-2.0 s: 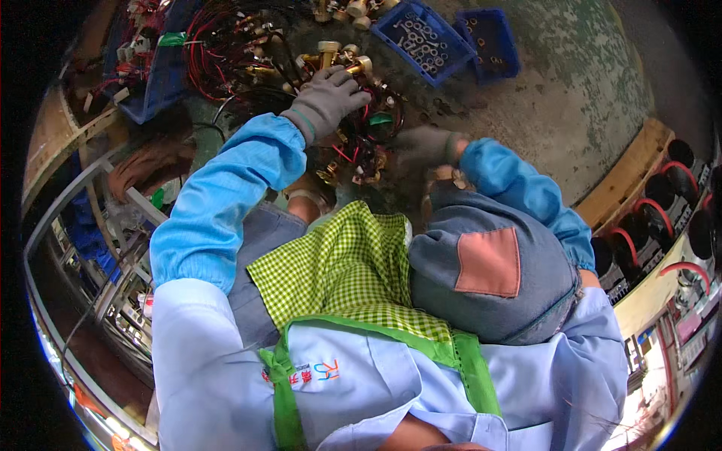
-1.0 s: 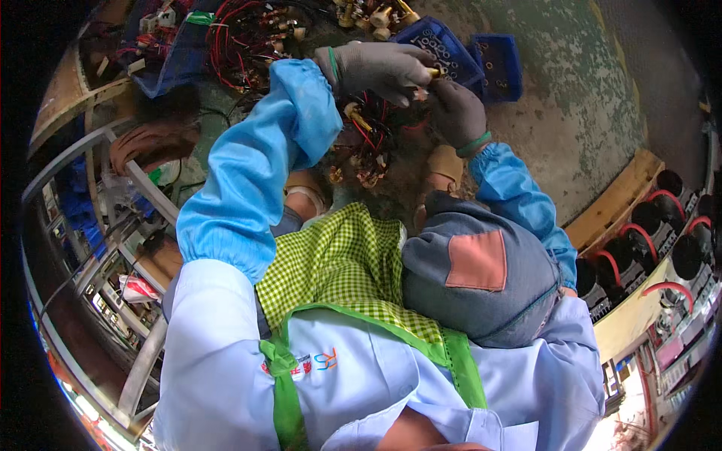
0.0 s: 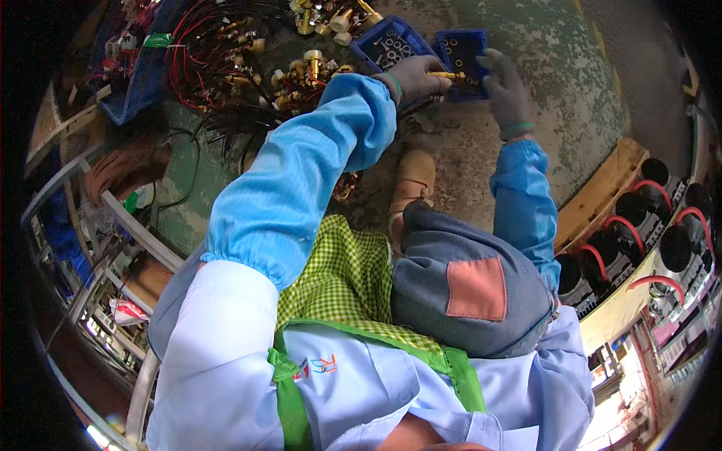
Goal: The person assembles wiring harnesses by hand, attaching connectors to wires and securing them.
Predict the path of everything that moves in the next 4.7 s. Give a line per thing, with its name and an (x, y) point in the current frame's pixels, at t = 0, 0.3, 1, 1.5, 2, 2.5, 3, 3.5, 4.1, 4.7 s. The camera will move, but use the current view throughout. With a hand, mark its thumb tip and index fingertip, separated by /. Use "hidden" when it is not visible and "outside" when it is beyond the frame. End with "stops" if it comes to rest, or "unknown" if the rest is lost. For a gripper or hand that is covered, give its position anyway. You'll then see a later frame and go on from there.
red-black wire harness with brass fittings: (438, 80) (439, 79) (432, 81) (366, 78) (388, 70) (388, 67) (393, 69) (397, 69) (327, 133) (327, 133)
left hand: (455, 83)/(442, 72) (455, 80)/(442, 72) (448, 90)/(436, 69) (360, 57)/(363, 72) (403, 58)/(399, 48) (397, 49)/(389, 56) (405, 42)/(399, 54) (404, 42)/(398, 66) (357, 214)/(364, 200) (343, 39)/(343, 37)
right hand: (485, 77)/(481, 61) (494, 78)/(487, 52) (449, 71)/(443, 72) (421, 120)/(424, 109) (401, 70)/(405, 55) (439, 46)/(437, 23) (418, 61)/(424, 36) (420, 66)/(427, 44) (374, 80)/(371, 63) (363, 92)/(355, 86)

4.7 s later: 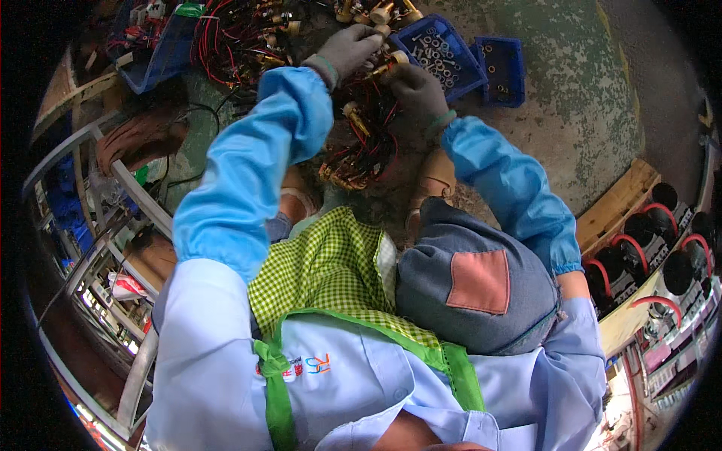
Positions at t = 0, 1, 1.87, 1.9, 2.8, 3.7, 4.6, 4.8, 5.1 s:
red-black wire harness with brass fittings: (389, 64) (414, 63) (428, 67) (425, 68) (431, 67) stops
left hand: (384, 30)/(382, 29) (412, 67)/(427, 48) (435, 60)/(431, 45) (436, 61)/(432, 46) (437, 48)/(437, 47) (437, 46)/(428, 52) (435, 42)/(421, 48) (430, 43)/(418, 47) (435, 46)/(421, 51)
right hand: (396, 86)/(389, 79) (429, 68)/(415, 55) (464, 66)/(467, 39) (461, 67)/(465, 40) (461, 65)/(469, 52) (476, 73)/(484, 46) (451, 76)/(455, 66) (465, 65)/(461, 60) (453, 76)/(458, 71)

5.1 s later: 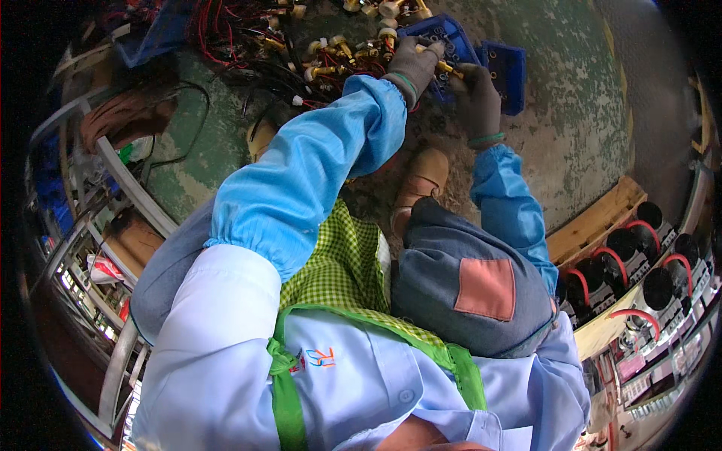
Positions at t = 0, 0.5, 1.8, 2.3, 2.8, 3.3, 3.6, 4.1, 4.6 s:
larger blue bin of silver nuts: (441, 55) (441, 55) (441, 55) (441, 55) (441, 55) (441, 55) (441, 55) (424, 69) (432, 64)
smaller blue bin of brass nuts: (501, 76) (501, 76) (501, 76) (501, 76) (501, 76) (501, 76) (502, 79) (475, 92) (482, 90)
red-black wire harness with brass fittings: (442, 65) (438, 65) (342, 122) (342, 122) hidden hidden hidden hidden hidden
red-black wire harness with brass fittings: hidden (380, 48) (380, 48) (399, 39) (476, 89) (472, 72) (474, 69) (459, 79) (473, 74)
left hand: (441, 45)/(426, 48) (441, 44)/(425, 43) (292, 191)/(314, 175) (366, 74)/(370, 45) (479, 97)/(473, 80) (478, 76)/(465, 65) (480, 71)/(467, 66) (463, 78)/(449, 73) (473, 84)/(462, 77)
right hand: (456, 76)/(461, 71) (457, 74)/(465, 69) (403, 74)/(405, 57) (402, 72)/(402, 58) (494, 102)/(493, 90) (520, 90)/(526, 67) (513, 80)/(525, 71) (488, 93)/(498, 82) (493, 78)/(489, 86)

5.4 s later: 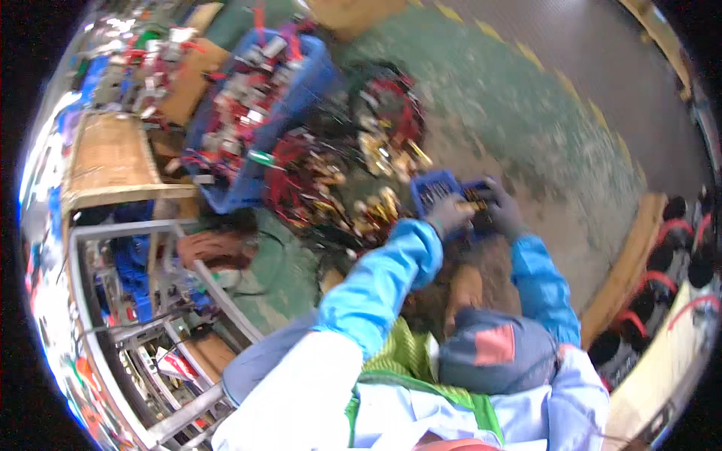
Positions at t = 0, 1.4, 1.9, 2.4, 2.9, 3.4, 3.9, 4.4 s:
red-black wire harness with brass fittings: (469, 206) (444, 217) (451, 219) (449, 218) (447, 218) (446, 222) (440, 225) (396, 259)
left hand: (470, 210)/(467, 209) (438, 213)/(446, 200) (448, 224)/(449, 209) (444, 217)/(446, 208) (438, 222)/(442, 202) (443, 230)/(438, 221) (437, 233)/(434, 224) (419, 297)/(434, 288)
right hand: (490, 204)/(486, 182) (463, 190)/(458, 186) (454, 203)/(456, 198) (458, 196)/(460, 179) (461, 194)/(465, 176) (452, 205)/(446, 194) (460, 199)/(460, 194) (434, 226)/(436, 217)

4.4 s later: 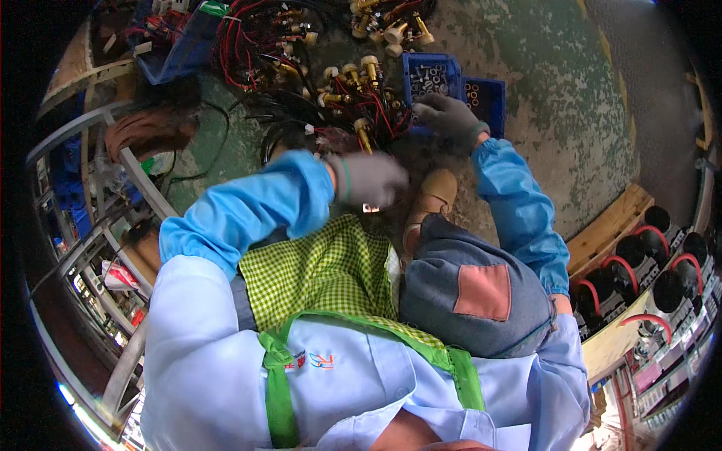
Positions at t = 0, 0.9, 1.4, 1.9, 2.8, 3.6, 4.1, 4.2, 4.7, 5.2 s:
red-black wire harness with brass fittings: (371, 71) (421, 95) (467, 116) (467, 115) (427, 86) (425, 94) (425, 97) (424, 97) (419, 95) (335, 98)
left hand: (384, 191)/(402, 183) (426, 100)/(423, 96) (472, 115)/(457, 117) (471, 112)/(456, 113) (428, 90)/(424, 81) (428, 93)/(434, 77) (424, 82)/(424, 73) (424, 82)/(424, 75) (416, 78)/(425, 73) (346, 79)/(356, 72)
right hand: (416, 108)/(418, 99) (444, 91)/(437, 94) (494, 116)/(494, 92) (521, 111)/(530, 82) (465, 136)/(462, 133) (441, 84)/(442, 73) (460, 86)/(462, 61) (461, 85)/(463, 62) (438, 91)/(447, 70) (440, 106)/(443, 93)

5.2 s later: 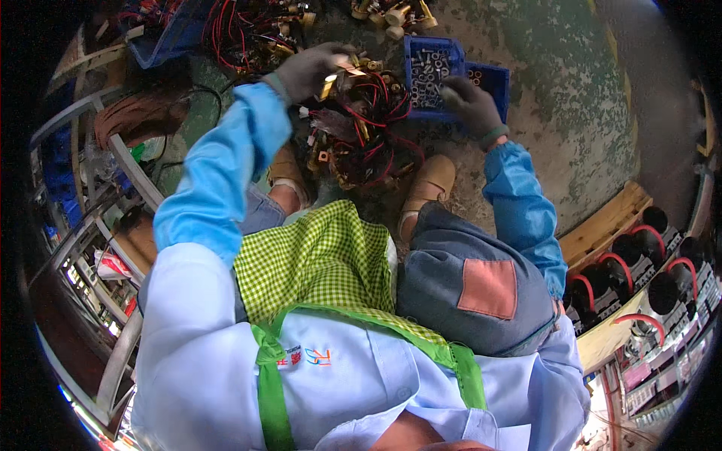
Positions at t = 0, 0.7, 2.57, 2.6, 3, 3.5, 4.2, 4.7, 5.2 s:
red-black wire harness with brass fittings: hidden (393, 80) (417, 89) (417, 89) (424, 97) (427, 101) (449, 93) (456, 96) (460, 96)
left hand: (346, 59)/(357, 53) (396, 56)/(388, 45) (426, 57)/(423, 56) (425, 56)/(422, 56) (433, 61)/(429, 77) (450, 64)/(444, 74) (446, 66)/(447, 73) (456, 74)/(455, 74) (450, 71)/(452, 76)
right hand: (443, 91)/(446, 78) (385, 136)/(384, 108) (447, 78)/(457, 53) (448, 77)/(460, 52) (443, 83)/(460, 61) (452, 77)/(441, 76) (472, 89)/(463, 93) (479, 103)/(476, 95) (503, 106)/(505, 76)

